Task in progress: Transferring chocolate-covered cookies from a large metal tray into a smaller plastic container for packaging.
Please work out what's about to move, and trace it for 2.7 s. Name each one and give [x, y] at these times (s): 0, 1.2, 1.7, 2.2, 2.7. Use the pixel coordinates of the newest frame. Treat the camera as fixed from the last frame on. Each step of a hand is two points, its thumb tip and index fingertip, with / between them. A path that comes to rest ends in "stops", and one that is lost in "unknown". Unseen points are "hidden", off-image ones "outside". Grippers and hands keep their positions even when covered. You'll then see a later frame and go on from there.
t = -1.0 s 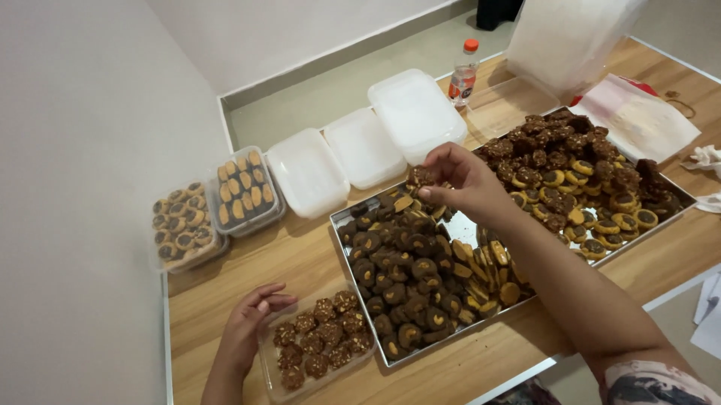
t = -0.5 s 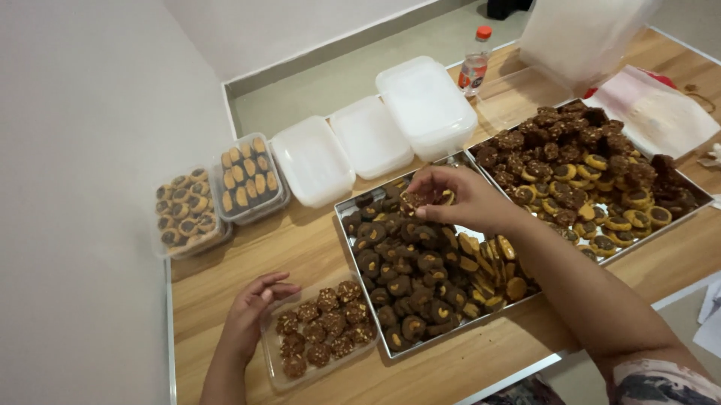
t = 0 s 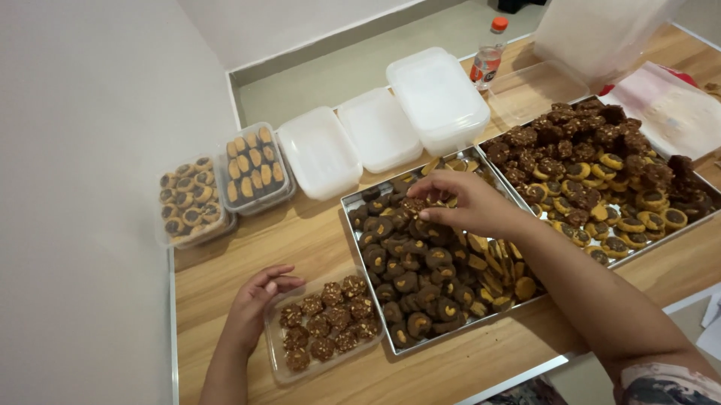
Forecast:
nut-sprinkled chocolate cookie: [413, 207] [398, 238] [360, 267] [328, 325] [332, 324]
right hand: [422, 217]/[410, 196] [409, 243]/[394, 226] [371, 270]/[358, 255] [335, 335]/[322, 319] [351, 337]/[330, 329]

